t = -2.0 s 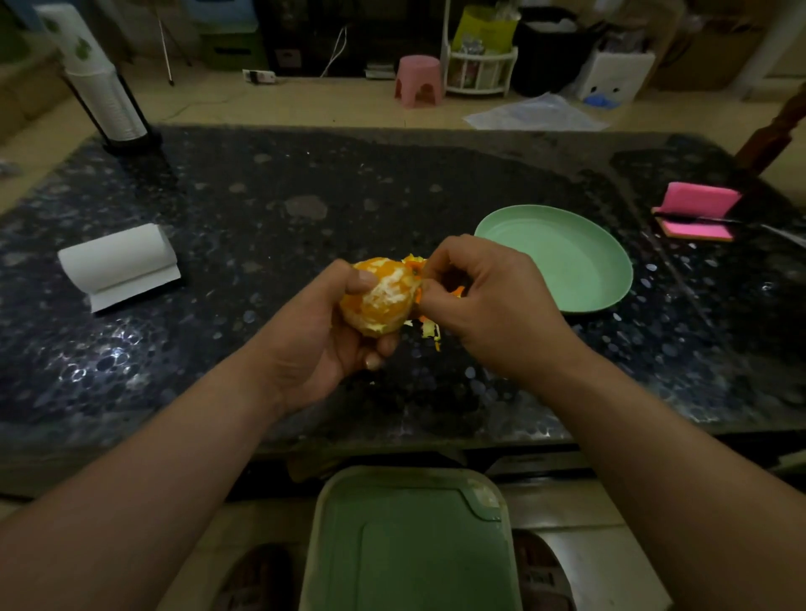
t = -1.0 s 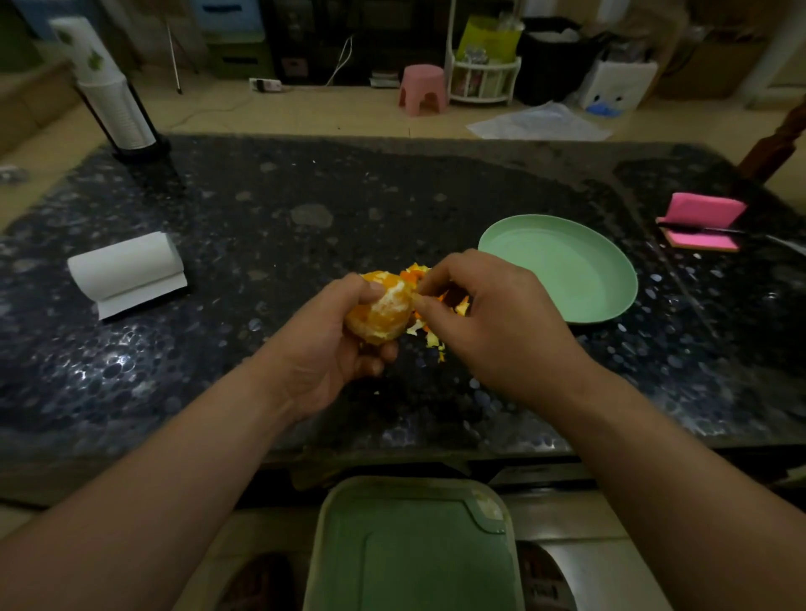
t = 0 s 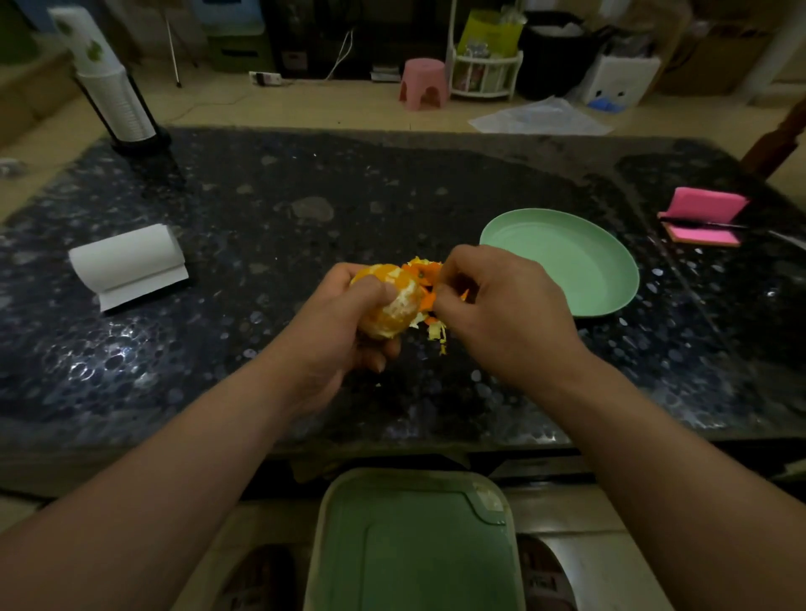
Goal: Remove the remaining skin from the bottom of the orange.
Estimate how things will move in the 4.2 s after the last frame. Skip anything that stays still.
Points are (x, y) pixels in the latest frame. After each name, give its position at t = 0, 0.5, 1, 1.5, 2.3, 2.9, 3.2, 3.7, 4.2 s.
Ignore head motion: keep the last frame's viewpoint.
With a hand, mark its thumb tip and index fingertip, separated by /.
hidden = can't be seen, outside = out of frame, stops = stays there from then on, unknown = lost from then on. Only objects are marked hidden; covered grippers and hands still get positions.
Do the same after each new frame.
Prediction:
left hand: (392, 291)/(390, 283) (393, 294)/(388, 284) (405, 300)/(387, 279) (394, 293)/(387, 282) (405, 307)/(389, 280) (393, 294)/(393, 285) (397, 302)/(393, 285) (394, 299)/(398, 289) (378, 285)/(419, 291)
right hand: (440, 284)/(451, 294) (425, 299)/(426, 291) (424, 298)/(439, 310) (425, 300)/(425, 295) (424, 304)/(439, 310) (437, 296)/(427, 294) (429, 298)/(429, 302) (425, 295)/(439, 304) (448, 282)/(450, 292)

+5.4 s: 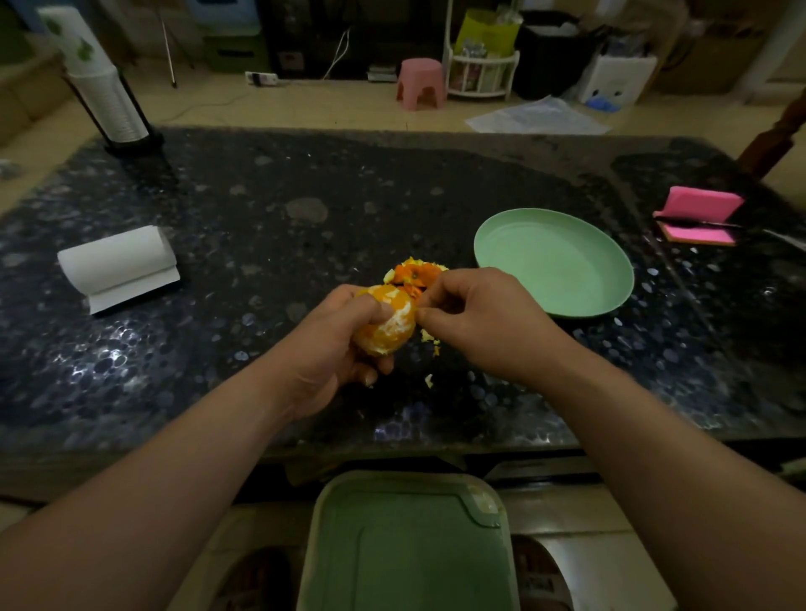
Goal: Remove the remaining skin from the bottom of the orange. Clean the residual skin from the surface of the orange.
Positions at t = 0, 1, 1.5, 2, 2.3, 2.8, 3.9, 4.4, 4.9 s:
peeled orange: (383, 319) (366, 297) (375, 301) (375, 302) (377, 301) (379, 301) (372, 291) (375, 292) (379, 287)
left hand: (388, 311)/(388, 305) (363, 280)/(394, 284) (376, 286)/(381, 287) (378, 288)/(382, 289) (371, 282)/(401, 290) (379, 294)/(391, 283) (362, 285)/(405, 277) (370, 293)/(384, 271) (391, 307)/(384, 249)
right hand: (420, 314)/(423, 321) (414, 297)/(417, 299) (411, 308)/(415, 317) (414, 308)/(418, 318) (426, 296)/(421, 292) (420, 296)/(423, 301) (421, 281)/(422, 301) (400, 299)/(410, 301) (416, 308)/(416, 321)

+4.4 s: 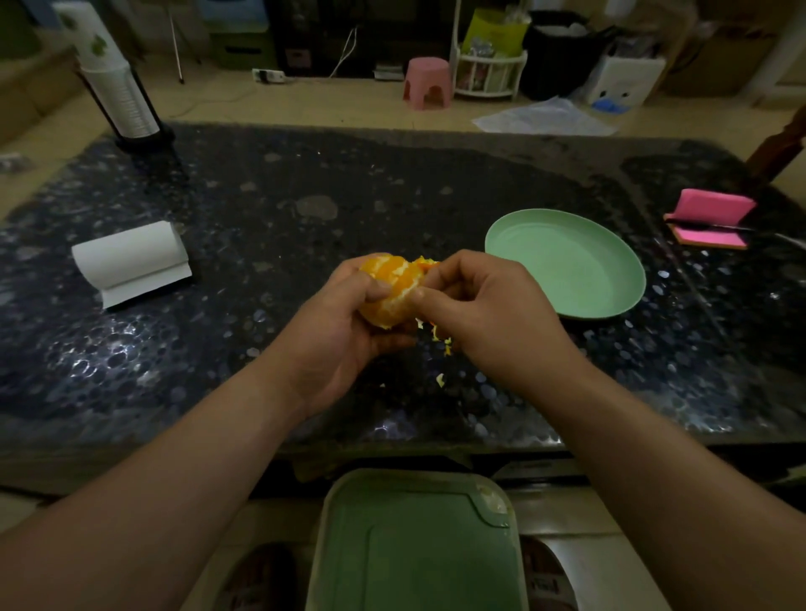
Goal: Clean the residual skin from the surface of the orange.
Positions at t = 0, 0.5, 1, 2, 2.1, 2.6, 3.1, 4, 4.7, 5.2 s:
peeled orange: (389, 291) (395, 286) (388, 285) (386, 281) (378, 279) (382, 279) (388, 280) (394, 282) (382, 279) (379, 282)
left hand: (385, 291)/(399, 270) (407, 306)/(400, 248) (397, 277)/(392, 268) (381, 263)/(404, 267) (366, 257)/(406, 270) (373, 253)/(401, 264) (400, 272)/(412, 273) (409, 281)/(406, 266) (382, 265)/(404, 266) (380, 251)/(410, 266)
right hand: (416, 298)/(426, 300) (431, 307)/(431, 320) (442, 290)/(435, 283) (461, 287)/(443, 297) (460, 281)/(452, 303) (429, 291)/(433, 302) (410, 292)/(425, 305) (428, 301)/(432, 306) (444, 303)/(427, 302) (411, 295)/(423, 296)

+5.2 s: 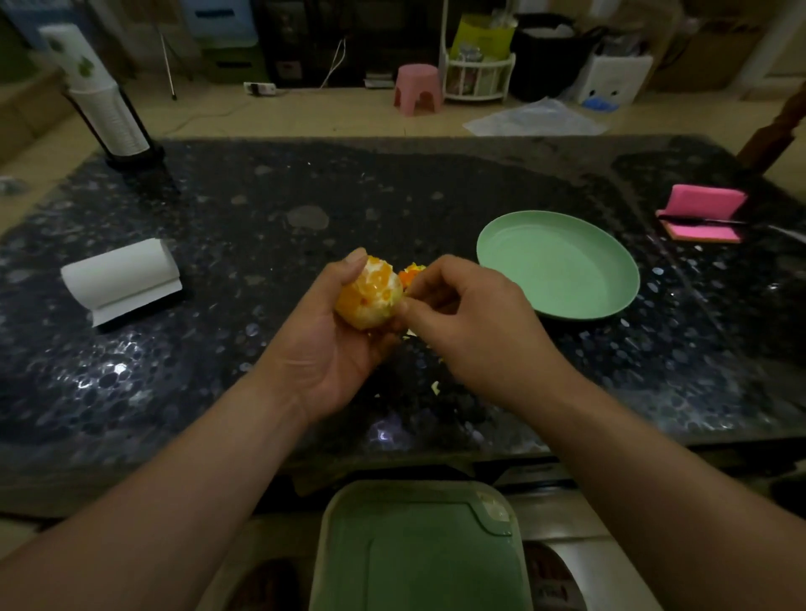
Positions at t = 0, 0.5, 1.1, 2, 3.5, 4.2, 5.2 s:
peeled orange: (368, 292) (369, 293) (384, 295) (399, 290) (414, 271) (404, 268) (402, 273)
left hand: (367, 261)/(399, 274) (388, 272)/(385, 271) (411, 268)/(400, 272) (434, 265)/(412, 270) (441, 256)/(425, 258) (438, 261)/(413, 262) (430, 258)/(415, 257)
right hand: (400, 304)/(413, 304) (394, 308)/(406, 322) (421, 306)/(432, 324) (453, 288)/(451, 303) (454, 270)/(462, 288) (439, 274)/(457, 292) (433, 276)/(456, 293)

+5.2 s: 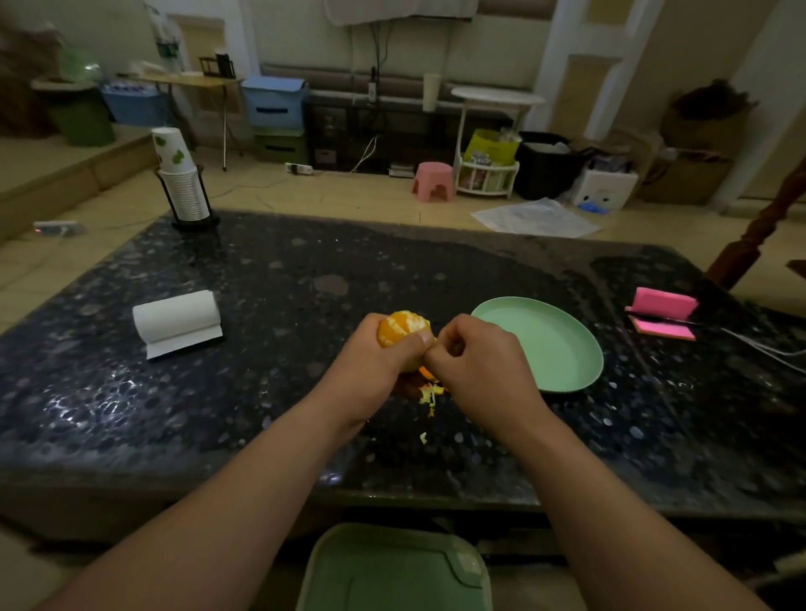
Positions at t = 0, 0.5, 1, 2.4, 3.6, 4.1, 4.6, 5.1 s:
peeled orange: (404, 338) (390, 333) (388, 334) (377, 339) (386, 343) (376, 341) (377, 344) (381, 347)
left hand: (426, 329)/(415, 327) (400, 317)/(405, 324) (406, 326)/(400, 322) (388, 326)/(401, 337) (397, 335)/(399, 335) (388, 327)/(397, 337) (399, 339)/(392, 330) (402, 345)/(396, 335)
right hand: (427, 342)/(443, 357) (442, 334)/(437, 344) (417, 337)/(418, 347) (426, 333)/(423, 338) (439, 344)/(425, 344) (412, 345)/(413, 354) (405, 352)/(407, 358) (408, 355)/(412, 363)

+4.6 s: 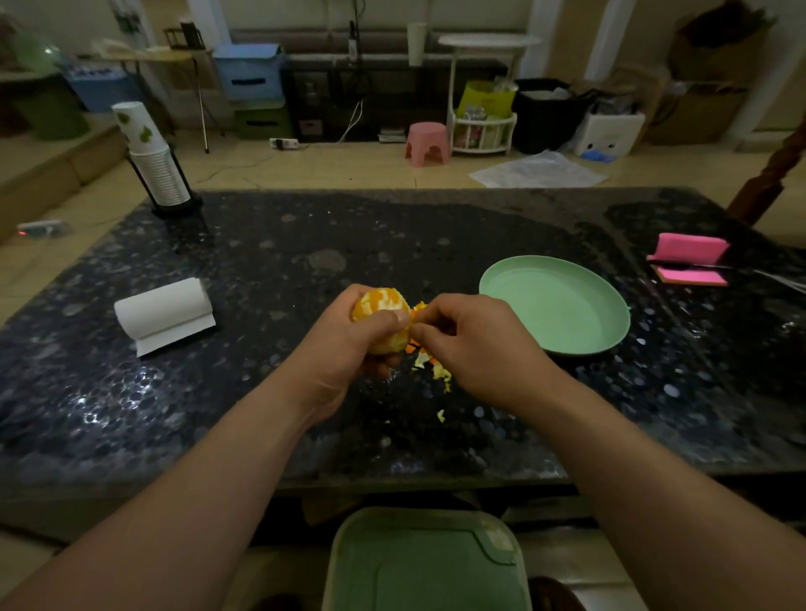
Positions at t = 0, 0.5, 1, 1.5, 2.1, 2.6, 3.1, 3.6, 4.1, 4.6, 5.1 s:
peeled orange: (382, 320) (385, 322) (390, 314) (391, 312) (389, 315) (370, 311) (367, 312) (369, 314) (363, 317) (380, 318) (375, 313)
left hand: (405, 312)/(397, 303) (410, 319)/(402, 308) (407, 290)/(410, 309) (405, 293)/(416, 310) (402, 306)/(418, 309) (369, 300)/(396, 305) (382, 307)/(373, 299) (374, 306)/(390, 307) (367, 307)/(385, 311) (381, 316)/(397, 314) (376, 323)/(384, 300)
right hand: (413, 326)/(415, 332) (416, 329)/(422, 337) (426, 322)/(433, 330) (425, 312)/(427, 323) (427, 303)/(420, 314) (425, 304)/(416, 311) (397, 314)/(400, 318) (409, 318)/(408, 326) (439, 325)/(432, 324) (405, 315)/(409, 312) (403, 304)/(409, 313)

